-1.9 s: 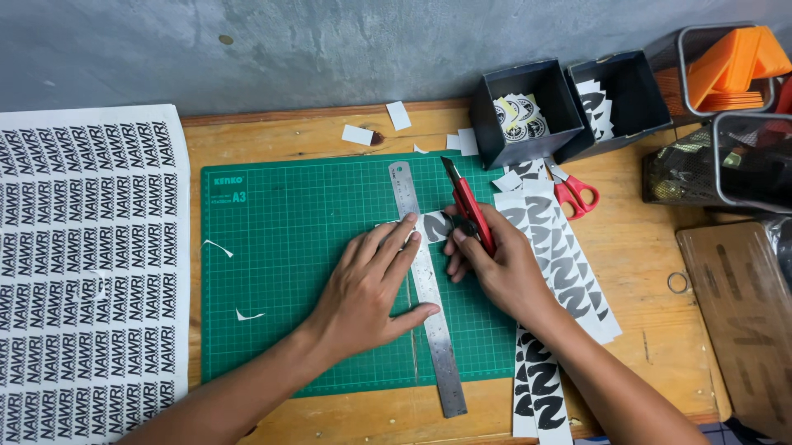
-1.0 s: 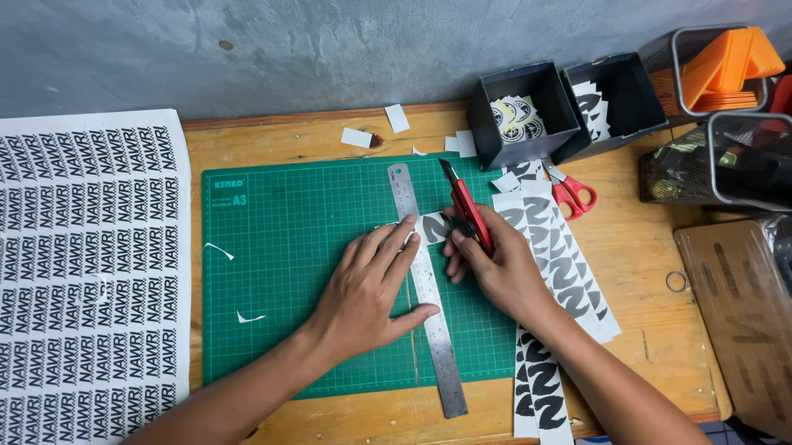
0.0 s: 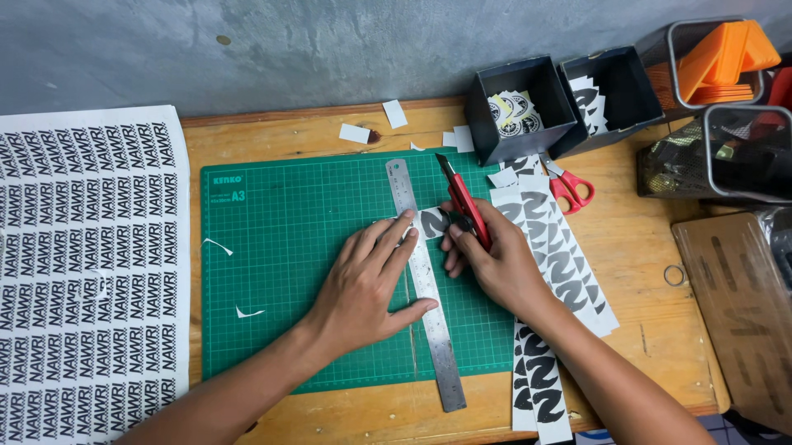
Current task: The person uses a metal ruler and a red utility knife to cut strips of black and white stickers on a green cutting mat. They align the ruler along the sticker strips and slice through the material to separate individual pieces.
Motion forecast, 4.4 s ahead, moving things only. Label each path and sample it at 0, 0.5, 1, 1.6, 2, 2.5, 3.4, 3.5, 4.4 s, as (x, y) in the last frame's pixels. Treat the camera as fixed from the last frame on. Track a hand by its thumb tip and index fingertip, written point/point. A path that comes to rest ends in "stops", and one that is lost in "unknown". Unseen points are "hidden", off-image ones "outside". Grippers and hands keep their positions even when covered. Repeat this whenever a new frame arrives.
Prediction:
red utility knife: (465, 204) (464, 204) (464, 204) (464, 204) (464, 204) (465, 204) (433, 248) (432, 248) (430, 257)
long strip of N stickers: (532, 324) (532, 324) (532, 324) (532, 324) (532, 324) (532, 324) (532, 324) (518, 322) (458, 301)
right hand: (452, 229)/(441, 208) (452, 230)/(442, 208) (451, 230)/(441, 208) (452, 230)/(442, 208) (452, 230)/(442, 208) (451, 229)/(441, 207) (438, 272)/(433, 220) (437, 274)/(431, 219) (445, 280)/(431, 222)

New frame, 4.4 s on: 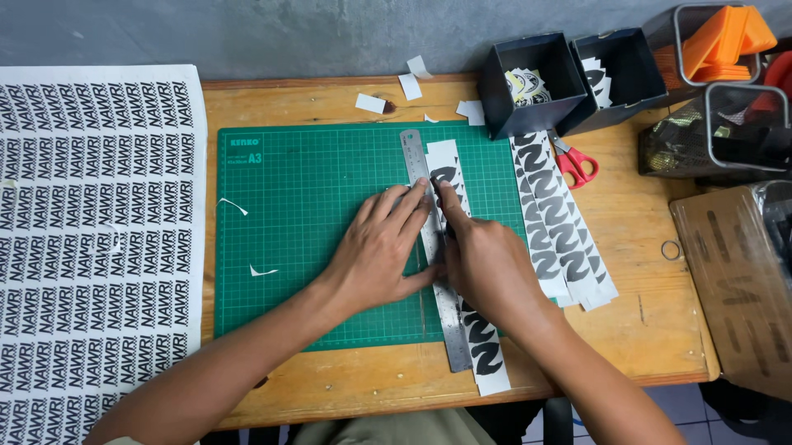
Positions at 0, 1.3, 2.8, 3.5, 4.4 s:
red utility knife: (443, 222) (449, 220) (453, 252) (472, 225) (460, 185)
long strip of N stickers: (468, 266) (529, 249) (527, 258) stops
right hand: (457, 245)/(444, 189) (448, 242)/(446, 189) (462, 283)/(451, 217) (484, 255)/(467, 182) (474, 225)/(467, 216)

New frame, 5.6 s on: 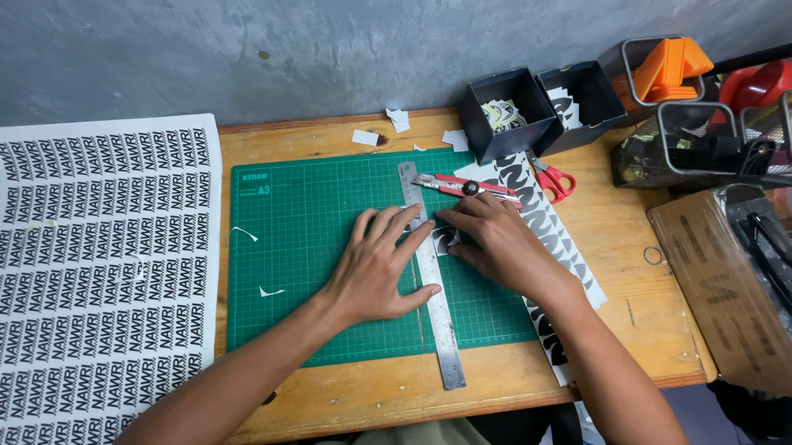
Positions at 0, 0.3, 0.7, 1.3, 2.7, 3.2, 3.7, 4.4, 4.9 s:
red utility knife: (467, 188) (467, 188) (467, 188) (467, 188) (467, 188) (462, 185) (446, 211) (441, 229) (444, 225)
small square N sticker: (445, 240) (448, 240) (452, 237) (489, 199) hidden hidden hidden hidden hidden
left hand: (436, 287)/(432, 225) (439, 286)/(432, 224) (433, 267)/(430, 237) (429, 248)/(431, 234) (430, 255)/(435, 238) (385, 228)/(408, 211) (403, 225)/(401, 200) (416, 233)/(411, 197) (428, 264)/(407, 204)
right hand: (453, 251)/(438, 216) (453, 251)/(437, 219) (446, 247)/(445, 237) (463, 208)/(457, 207) (547, 149)/(542, 134) (470, 196)/(472, 180) (441, 229)/(447, 191) (440, 238)/(433, 210) (442, 234)/(431, 208)

